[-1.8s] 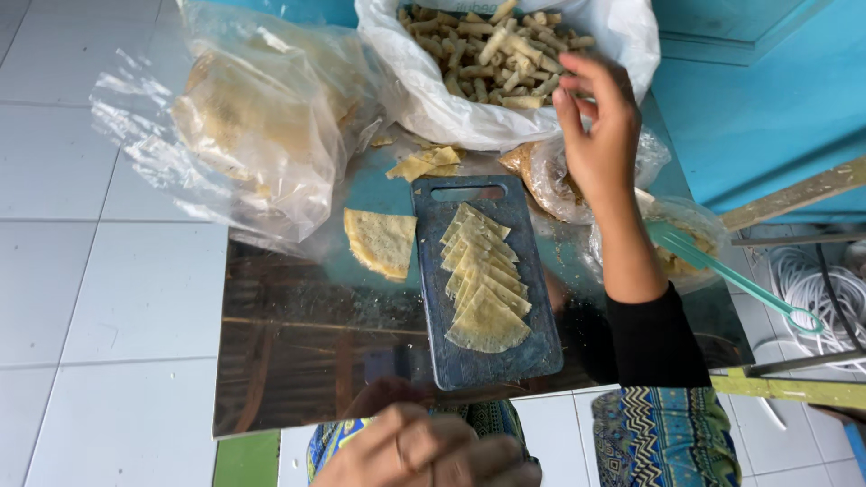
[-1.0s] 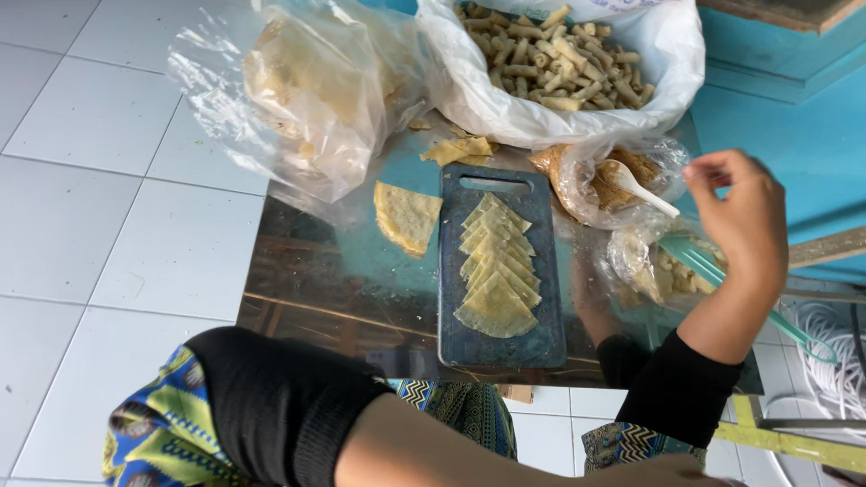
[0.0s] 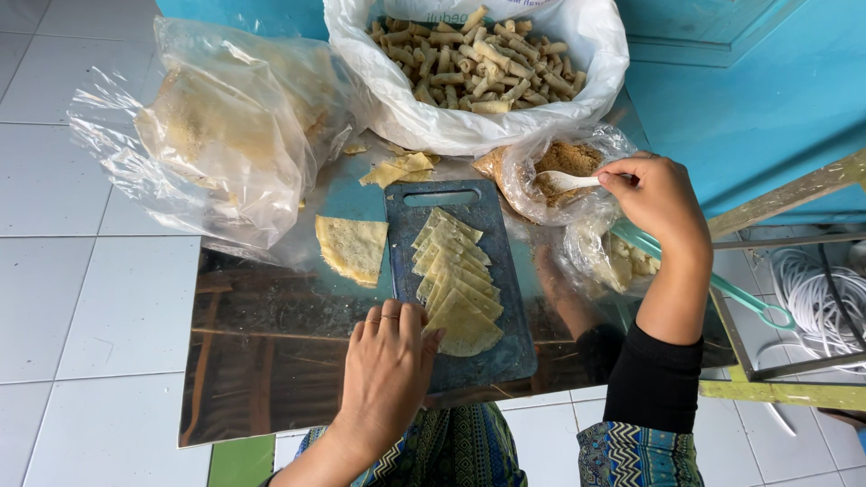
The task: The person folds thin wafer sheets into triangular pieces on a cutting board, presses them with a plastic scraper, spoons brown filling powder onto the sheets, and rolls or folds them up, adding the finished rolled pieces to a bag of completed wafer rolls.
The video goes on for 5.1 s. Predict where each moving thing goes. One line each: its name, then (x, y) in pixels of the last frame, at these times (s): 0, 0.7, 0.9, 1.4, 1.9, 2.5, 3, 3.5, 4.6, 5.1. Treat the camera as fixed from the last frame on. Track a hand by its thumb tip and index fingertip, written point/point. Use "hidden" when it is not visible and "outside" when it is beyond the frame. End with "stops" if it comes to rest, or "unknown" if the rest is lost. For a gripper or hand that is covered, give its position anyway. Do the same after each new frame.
white plastic spoon: (571, 181) (574, 197) (557, 245) (479, 323) (477, 342) (563, 195) stops
triangular wafer sheet: (464, 327) (464, 327) (464, 327) (464, 327) (461, 329) (440, 355) (435, 364) stops
left hand: (438, 332)/(419, 325) (433, 335)/(419, 331) (428, 332)/(413, 328) (429, 343)/(419, 322) (426, 346)/(418, 323) (396, 371)/(394, 344) (399, 398)/(383, 365) (386, 403)/(392, 381) (403, 372)/(399, 367) (402, 381)/(401, 368)
right hand: (600, 178)/(599, 171) (623, 195)/(617, 191) (608, 248)/(603, 240) (525, 326)/(520, 318) (521, 358)/(520, 352) (599, 205)/(603, 196) (453, 378)/(465, 369) (437, 392)/(433, 368) (438, 369)/(445, 362) (433, 378)/(435, 365)

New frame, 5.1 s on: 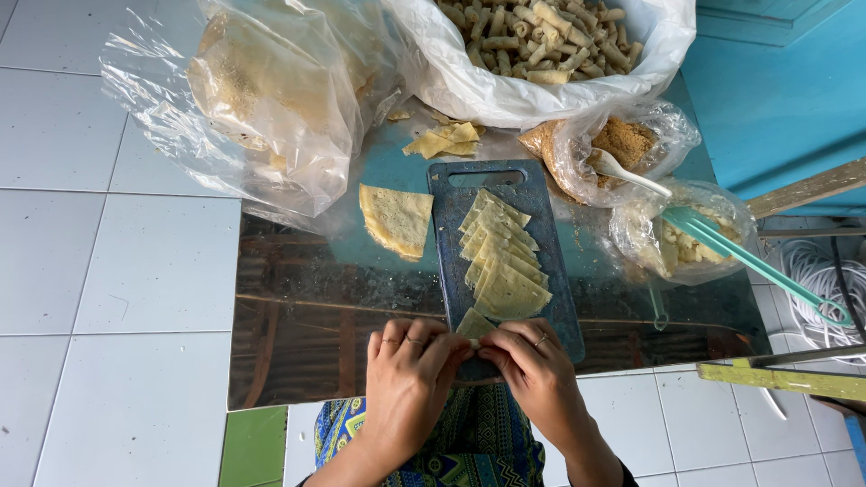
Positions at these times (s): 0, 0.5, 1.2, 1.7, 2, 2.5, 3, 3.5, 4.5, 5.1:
white plastic spoon: (625, 174) (625, 174) (625, 174) (625, 174) (625, 174) (610, 157) (630, 138) (620, 148) (561, 248) (533, 265)
triangular wafer sheet: (475, 333) (474, 324) (473, 306) (479, 296) (539, 206) hidden hidden hidden hidden hidden
left hand: (463, 351)/(462, 339) (462, 338)/(461, 327) (460, 315)/(461, 302) (460, 321)/(451, 280) (456, 317)/(476, 291) (479, 304)/(483, 282) (485, 296)/(469, 277) (495, 288)/(481, 277) (501, 303)/(494, 264) (502, 298)/(499, 264)
right hand: (486, 350)/(490, 337) (493, 347)/(489, 329) (502, 335)/(483, 301) (502, 308)/(485, 276) (557, 224)/(570, 208) (619, 153)/(632, 148) (654, 144)/(653, 141) (649, 140)/(643, 138) (596, 243)/(586, 241) (569, 275)/(568, 262)

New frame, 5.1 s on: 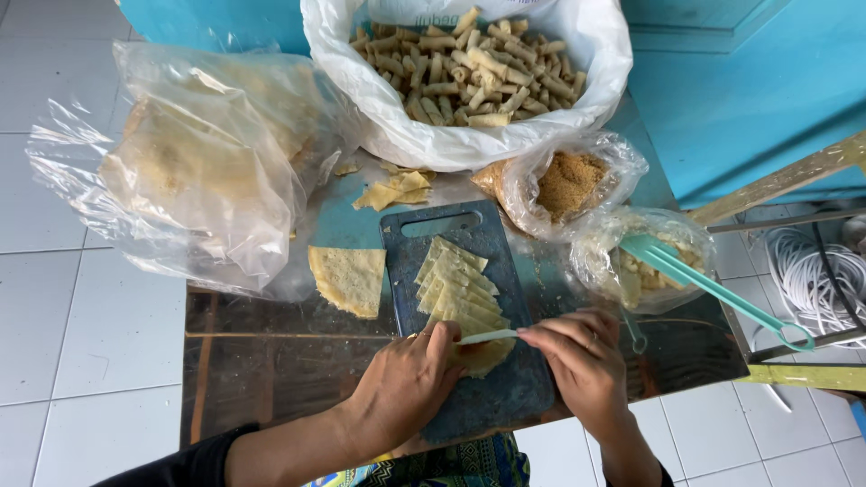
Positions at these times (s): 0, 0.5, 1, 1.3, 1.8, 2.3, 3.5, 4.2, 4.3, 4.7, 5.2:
white plastic spoon: (490, 335) (505, 359) (543, 329) (553, 327) (549, 320) (557, 313) (547, 326) (617, 192) (608, 188) (572, 211) (581, 217)
left hand: (460, 375)/(452, 340) (467, 394)/(451, 350) (466, 404)/(455, 339) (468, 413)/(456, 344) (469, 429)/(454, 333) (310, 430)/(292, 441) (307, 398)/(287, 391) (441, 380)/(411, 356) (442, 379)/(413, 356) (444, 374)/(423, 358) (443, 381)/(428, 373)
right hand: (530, 341)/(525, 330) (548, 380)/(545, 375) (569, 362)/(571, 350) (574, 362)/(576, 351) (574, 354)/(576, 344) (584, 342)/(583, 339) (572, 362)/(572, 353) (650, 201)/(649, 206) (637, 195)/(637, 201) (585, 234)/(586, 221) (500, 362)/(515, 353)

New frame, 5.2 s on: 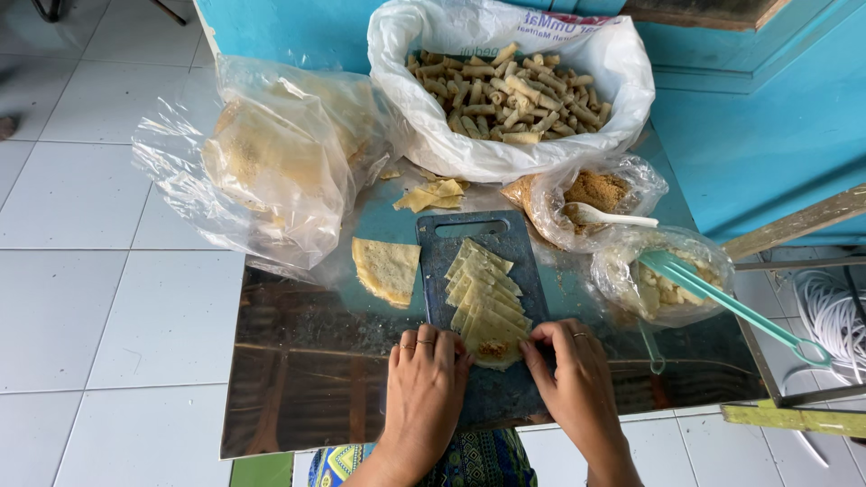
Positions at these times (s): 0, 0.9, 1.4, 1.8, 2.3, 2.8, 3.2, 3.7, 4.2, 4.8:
triangular wafer sheet: (492, 342) (492, 344) (487, 345) (484, 346) (474, 364) (466, 373) (460, 370) (457, 362) (451, 355) (454, 366)
left hand: (469, 358)/(456, 350) (465, 355)/(457, 332) (461, 356)/(453, 336) (457, 359)/(451, 335) (448, 375)/(443, 352) (441, 386)/(425, 355) (446, 404)/(434, 373) (438, 390)/(436, 367) (444, 373)/(434, 346) (444, 377)/(440, 368)
right hand: (524, 346)/(539, 338) (526, 344)/(522, 328) (524, 336)/(518, 325) (516, 348)/(518, 328) (510, 353)/(517, 346) (502, 377)/(509, 365) (487, 384)/(489, 373) (464, 404)/(465, 378) (464, 372)/(468, 354) (470, 379)/(471, 367)

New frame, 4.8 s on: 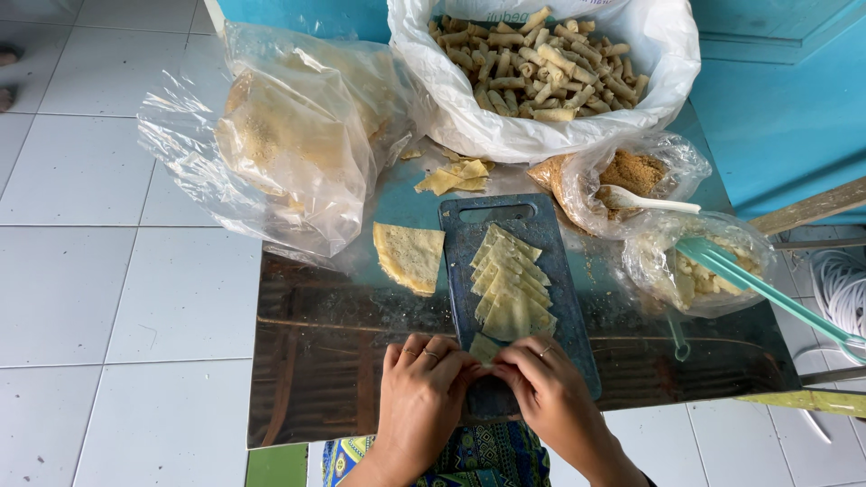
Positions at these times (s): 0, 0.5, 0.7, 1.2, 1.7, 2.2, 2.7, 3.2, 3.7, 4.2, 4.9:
triangular wafer sheet: (484, 356) (485, 361) (485, 356) (487, 351) (485, 340) (496, 340) (541, 69) stops
triangular wafer sheet: (518, 317) (518, 317) (518, 317) (518, 317) (518, 317) (518, 317) (518, 317) (518, 317) (511, 318) (511, 318) (575, 277)
left hand: (477, 369)/(472, 360) (473, 377)/(471, 365) (471, 366)/(464, 359) (472, 360)/(476, 345) (473, 332)/(459, 317) (473, 299)/(474, 273) (470, 309)/(472, 279) (470, 308)/(472, 280) (481, 324)/(484, 303) (477, 325)/(482, 309) (477, 317)/(486, 299)
right hand: (501, 369)/(502, 358) (500, 377)/(499, 365) (506, 368)/(501, 355) (506, 362)/(503, 344) (507, 352)/(496, 331) (509, 340)/(504, 314) (558, 226)/(546, 209) (528, 394)/(494, 371) (548, 354)/(516, 333) (542, 351)/(527, 325) (585, 286)/(577, 274)

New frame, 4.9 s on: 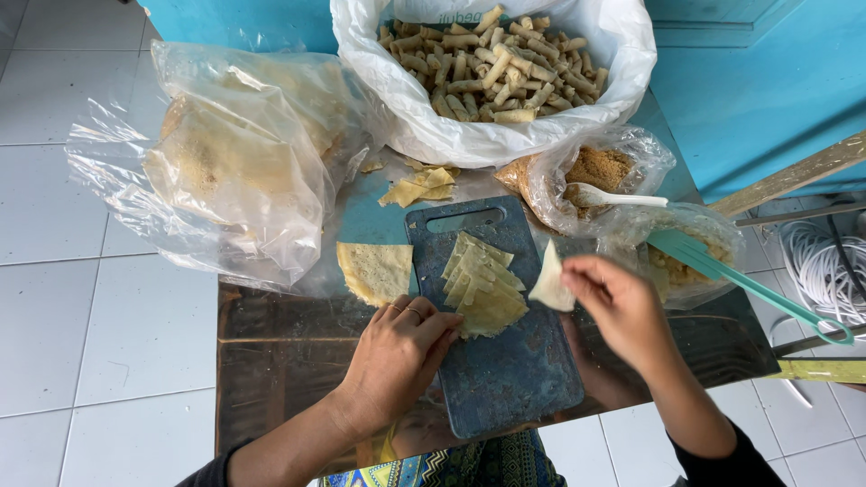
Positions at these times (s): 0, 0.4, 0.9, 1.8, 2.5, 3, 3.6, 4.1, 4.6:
white plastic spoon: (613, 198) (613, 198) (602, 200) (613, 189) (547, 308) (514, 365) (524, 363) (520, 370) (604, 204)
triangular wafer sheet: (551, 281) (503, 362) (503, 362) (492, 359) stops
left hand: (450, 335)/(459, 315) (475, 362)/(458, 337) (476, 374)/(458, 364) (462, 365)/(456, 338) (475, 393)/(466, 339) (464, 381)/(464, 335) (452, 379)/(461, 335) (448, 372)/(456, 334) (455, 380)/(466, 342)
right hand: (561, 290)/(553, 278) (549, 332)/(551, 316) (618, 213)/(628, 195) (645, 195)/(642, 189) (598, 311)/(591, 299) (558, 380)/(554, 371) (568, 379)/(564, 372) (570, 365)/(563, 360) (649, 226)/(662, 205)

